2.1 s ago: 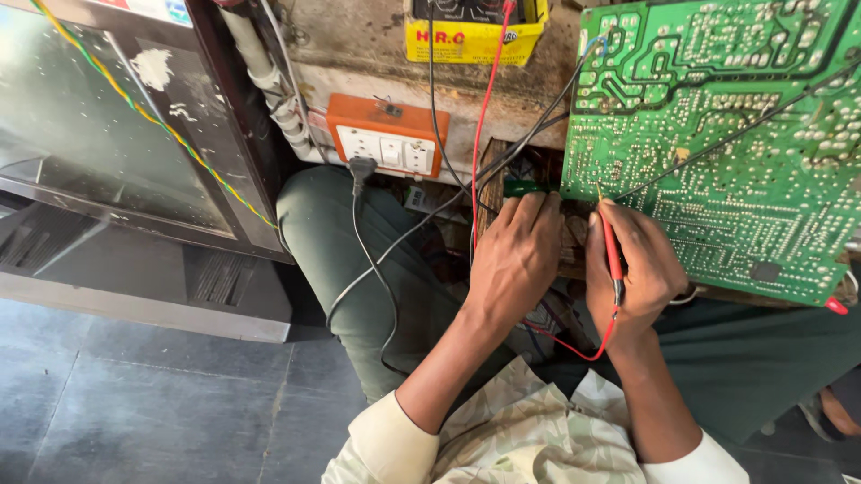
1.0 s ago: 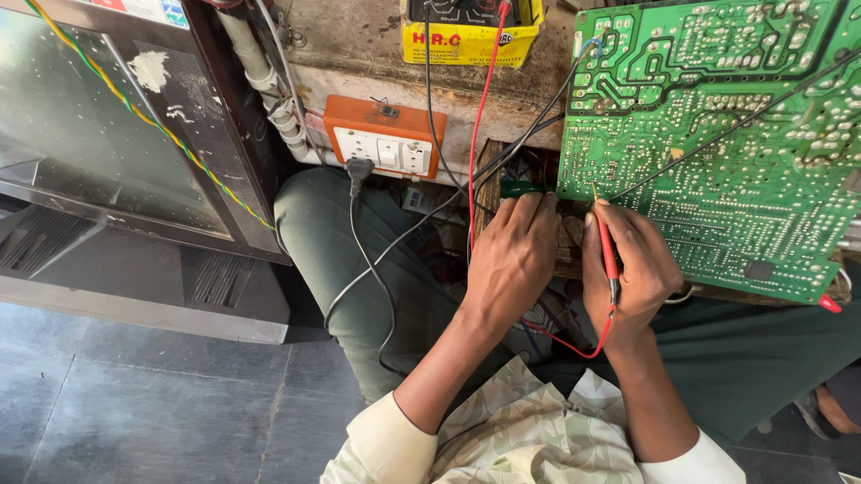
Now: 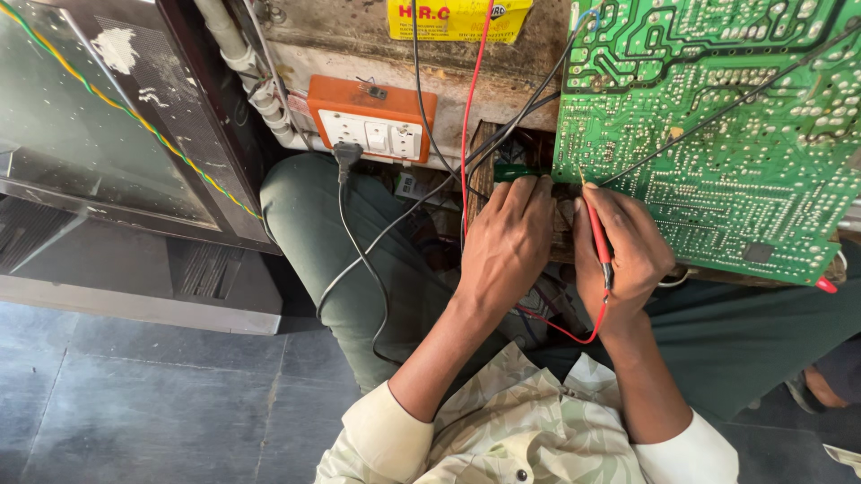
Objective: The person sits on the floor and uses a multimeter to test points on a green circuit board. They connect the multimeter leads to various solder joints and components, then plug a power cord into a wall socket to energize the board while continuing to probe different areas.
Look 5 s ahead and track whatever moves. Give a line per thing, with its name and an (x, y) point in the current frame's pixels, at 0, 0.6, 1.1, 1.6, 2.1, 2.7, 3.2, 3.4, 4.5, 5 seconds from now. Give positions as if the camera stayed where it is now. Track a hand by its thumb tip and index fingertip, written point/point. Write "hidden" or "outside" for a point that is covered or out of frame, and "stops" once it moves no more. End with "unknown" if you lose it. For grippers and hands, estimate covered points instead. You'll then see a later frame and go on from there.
red multimeter probe: (599, 235) (604, 239) (657, 257) (666, 242) (657, 233) (655, 233) (655, 229) (656, 229) (658, 236) (663, 234)
black multimeter lead: (605, 183) (605, 183) (577, 179) (559, 145) (555, 165) stops
left hand: (547, 212)/(546, 182) (546, 216)/(549, 184) (554, 198)/(551, 188) (538, 167)/(538, 156) (553, 228)/(571, 195) (554, 221)/(568, 191) stops
right hand: (583, 203)/(590, 182) (588, 205)/(597, 187) (636, 218)/(655, 206) (651, 198)/(663, 191) (640, 189)/(652, 185) (637, 189)/(646, 183) (643, 189)/(648, 187) (643, 190)/(649, 187) (642, 196)/(652, 190) (650, 205)/(659, 190)

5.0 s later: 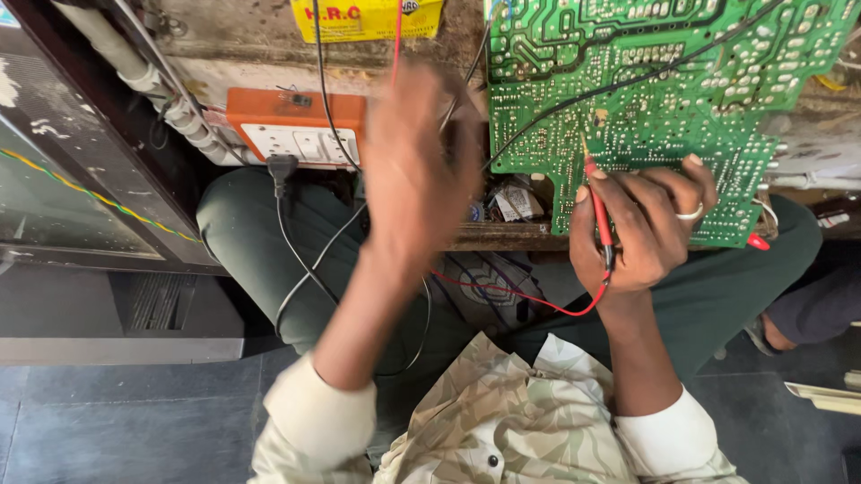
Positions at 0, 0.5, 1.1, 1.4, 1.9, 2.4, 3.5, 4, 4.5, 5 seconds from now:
left hand: (462, 107)/(452, 96) (546, 222)/(536, 185) (545, 222)/(535, 171) stops

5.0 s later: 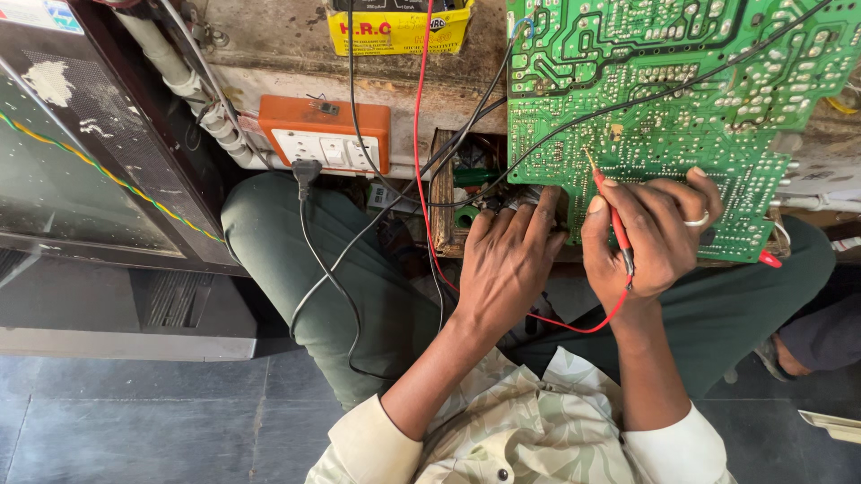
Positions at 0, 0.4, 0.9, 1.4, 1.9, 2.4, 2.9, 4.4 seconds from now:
red multimeter probe: (616, 223) (616, 222) (618, 225) (620, 230) (620, 230) (630, 234) (629, 236) (623, 239)
right hand: (601, 193)/(601, 185) (601, 193)/(602, 185) (603, 193)/(604, 185) (605, 200)/(608, 190) (603, 201)/(608, 191) (616, 204)/(619, 191) (614, 207)/(617, 194) (604, 209)/(606, 196)

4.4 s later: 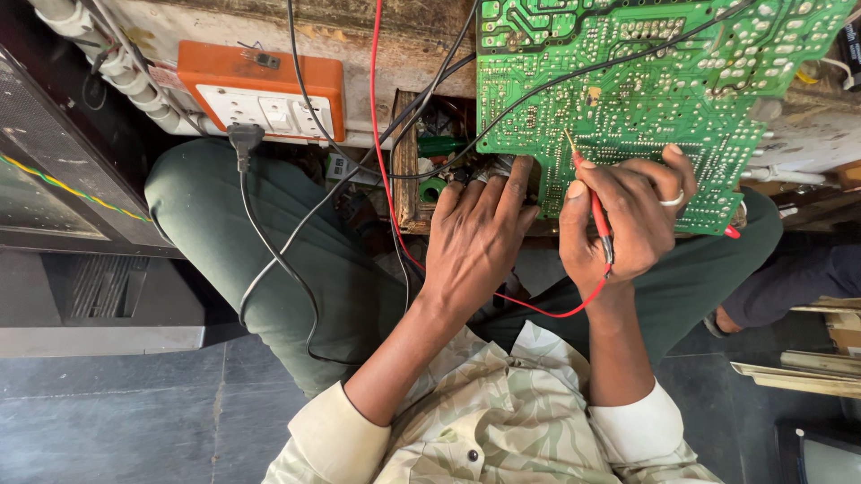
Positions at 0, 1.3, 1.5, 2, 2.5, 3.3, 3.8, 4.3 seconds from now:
red multimeter probe: (597, 211) (599, 209) (600, 210) (600, 216) (598, 217) (601, 225) (593, 232) (594, 235)
right hand: (578, 179)/(581, 165) (581, 179)/(583, 163) (582, 179)/(584, 164) (582, 183)/(585, 168) (579, 184)/(581, 170) (581, 193)/(585, 178) (577, 199)/(576, 185) (576, 201)/(573, 185)

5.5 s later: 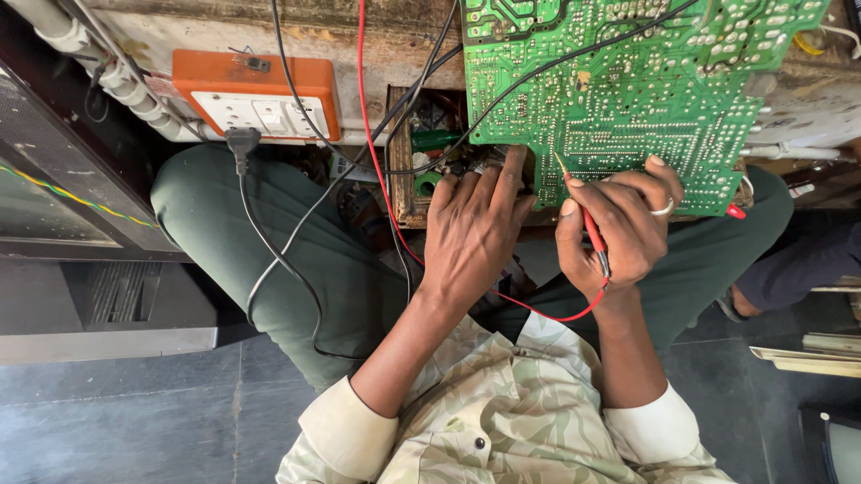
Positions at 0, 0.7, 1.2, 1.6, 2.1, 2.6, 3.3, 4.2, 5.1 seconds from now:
red multimeter probe: (589, 226) (591, 225) (586, 224) (586, 227) (592, 230) (597, 232) (599, 237) (573, 193) (574, 193)
left hand: (528, 198)/(513, 140) (531, 200)/(516, 139) (528, 197)/(514, 137) (528, 198)/(515, 141) (530, 201)/(516, 142) (529, 201)/(516, 142) (528, 203)/(515, 186) (524, 203)/(513, 188) (526, 205)/(514, 195)
right hand: (572, 194)/(569, 179) (573, 194)/(571, 176) (570, 194)/(566, 179) (569, 196)/(567, 178) (574, 198)/(573, 182) (580, 199)/(588, 192) (581, 204)/(590, 189) (553, 155)/(558, 144) (557, 157)/(561, 147)

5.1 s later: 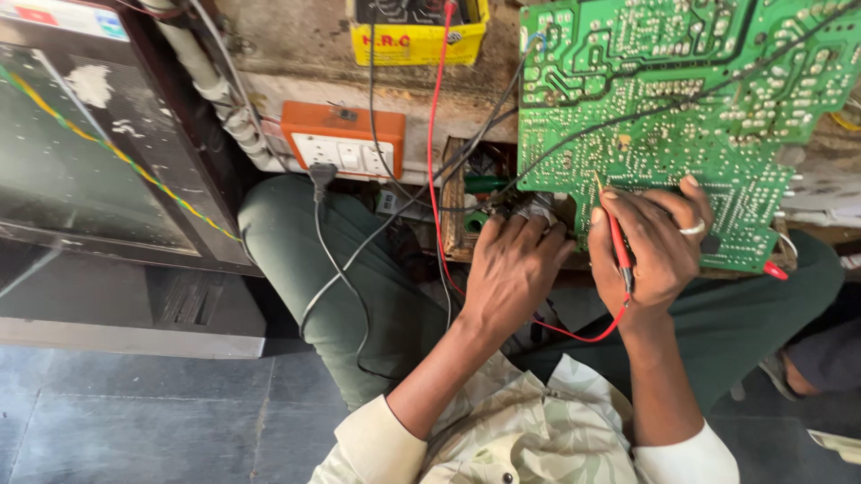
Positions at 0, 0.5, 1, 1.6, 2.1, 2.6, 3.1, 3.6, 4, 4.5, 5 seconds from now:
red multimeter probe: (616, 239) (631, 255) (646, 280) (637, 283) (621, 307) (612, 294) (614, 291) (614, 295) (616, 293) stops
black multimeter lead: (519, 176) (519, 176) (519, 176) (484, 147) (502, 158) stops
left hand: (568, 247)/(557, 237) (567, 247)/(557, 229) (568, 242)/(549, 222) (529, 212)/(494, 161) (579, 252)/(565, 236) (577, 251)/(569, 231) (579, 252)/(571, 230) (577, 256)/(570, 235) stops
right hand: (600, 206)/(604, 196) (613, 218)/(621, 209) (629, 242)/(637, 234) (620, 248)/(631, 238) (604, 269)/(615, 261) (597, 254)/(609, 249) (598, 253)/(609, 248) (598, 254)/(607, 249) (600, 254)/(611, 247) (599, 251)/(611, 241) (598, 249)/(609, 240)

